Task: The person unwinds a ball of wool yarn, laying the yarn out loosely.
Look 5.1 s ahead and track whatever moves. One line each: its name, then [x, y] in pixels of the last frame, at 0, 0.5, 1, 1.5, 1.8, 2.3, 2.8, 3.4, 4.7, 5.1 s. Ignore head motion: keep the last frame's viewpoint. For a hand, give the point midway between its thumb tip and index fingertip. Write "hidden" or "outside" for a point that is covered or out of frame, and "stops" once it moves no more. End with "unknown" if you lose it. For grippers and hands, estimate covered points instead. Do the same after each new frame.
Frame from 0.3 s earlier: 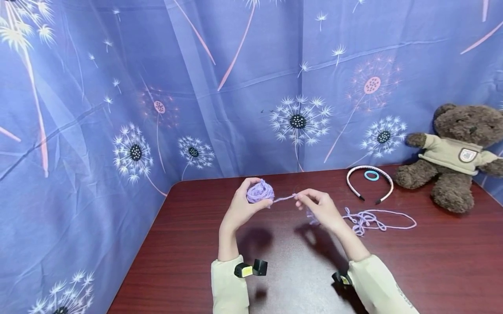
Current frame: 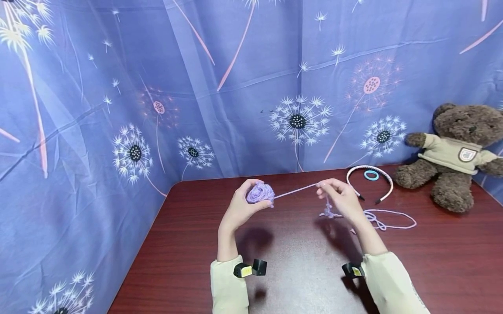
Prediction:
purple yarn ball: [260, 194] [260, 194] [263, 196] [268, 206] [267, 206] [262, 204] [254, 198] [261, 196] [258, 196] [257, 196]
left hand: [269, 193] [269, 194] [267, 194] [273, 205] [271, 205] [269, 205] [261, 196] [268, 195] stops
right hand: [320, 185] [354, 175] [391, 171] [400, 170] [406, 170] [425, 171] [424, 179] [412, 179] [340, 176] [393, 168]

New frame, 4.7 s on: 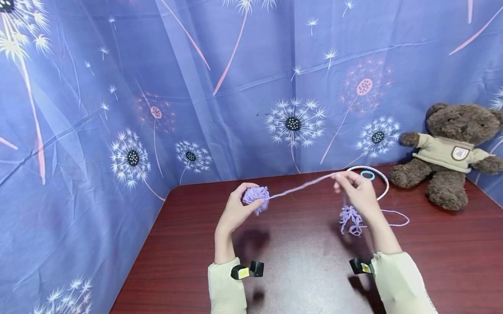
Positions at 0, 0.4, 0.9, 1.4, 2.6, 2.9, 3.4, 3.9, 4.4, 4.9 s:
right hand: [335, 177] [387, 168] [430, 176] [422, 178] [283, 203] [299, 193] [359, 171] [408, 171] [412, 179] [401, 183]

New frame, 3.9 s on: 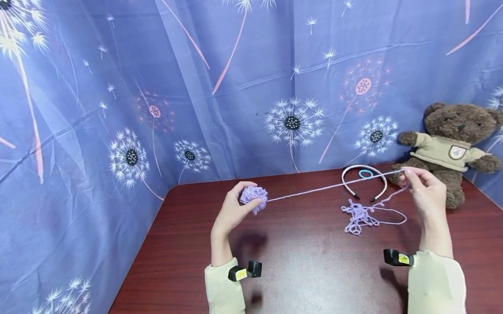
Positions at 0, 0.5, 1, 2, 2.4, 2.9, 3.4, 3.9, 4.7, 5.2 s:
purple yarn ball: [253, 198] [254, 198] [257, 197] [270, 200] [269, 200] [273, 205] [279, 216] [283, 225] [264, 197] [253, 193]
left hand: [262, 194] [262, 193] [265, 193] [278, 195] [277, 196] [280, 204] [285, 217] [288, 220] [267, 195] [256, 191]
right hand: [406, 170] [410, 177] [400, 182] [283, 207] [286, 208] [297, 196] [304, 191] [311, 187] [335, 174] [372, 169]

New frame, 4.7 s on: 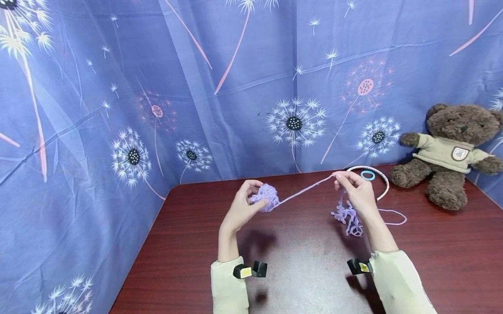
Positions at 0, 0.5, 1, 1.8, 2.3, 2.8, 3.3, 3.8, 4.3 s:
purple yarn ball: [266, 197] [255, 193] [251, 189] [264, 193] [279, 197] [277, 195] [283, 204] [274, 207] [266, 202]
left hand: [268, 195] [258, 191] [251, 187] [262, 191] [278, 194] [276, 192] [281, 199] [276, 197] [268, 192]
right hand: [337, 175] [374, 169] [412, 171] [418, 180] [359, 179] [287, 210] [311, 189] [339, 174] [374, 166]

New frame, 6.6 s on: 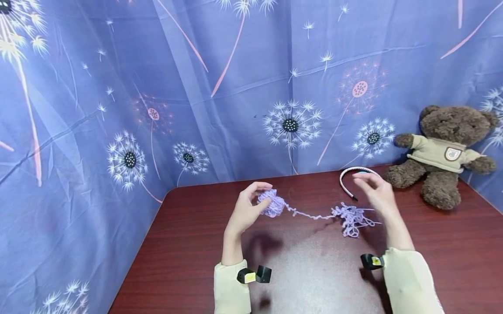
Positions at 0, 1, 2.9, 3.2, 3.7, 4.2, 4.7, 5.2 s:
purple yarn ball: [271, 203] [268, 203] hidden [341, 198] [342, 198] [341, 199] [312, 190] [268, 186]
left hand: [273, 194] [271, 194] [266, 189] [284, 193] [333, 196] [343, 198] [314, 190] [272, 186]
right hand: [354, 178] [306, 194] unknown

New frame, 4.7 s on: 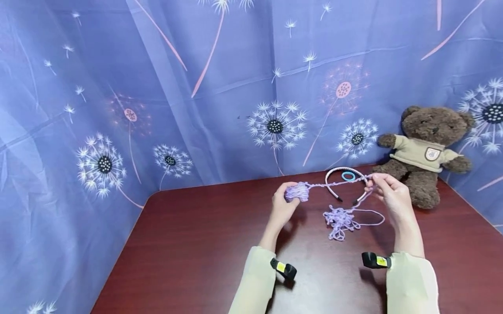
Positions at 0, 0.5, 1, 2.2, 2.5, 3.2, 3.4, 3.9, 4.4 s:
purple yarn ball: [297, 192] [251, 191] [220, 188] [266, 194] [254, 191] [251, 191] [253, 193] [241, 191] [223, 200]
left hand: [299, 193] [255, 191] [225, 190] [266, 194] [256, 189] [252, 190] [251, 191] [241, 189] [231, 190]
right hand: [373, 178] [373, 179] [393, 183] [271, 201] [278, 204] [310, 184] [321, 178] [360, 168] [382, 168]

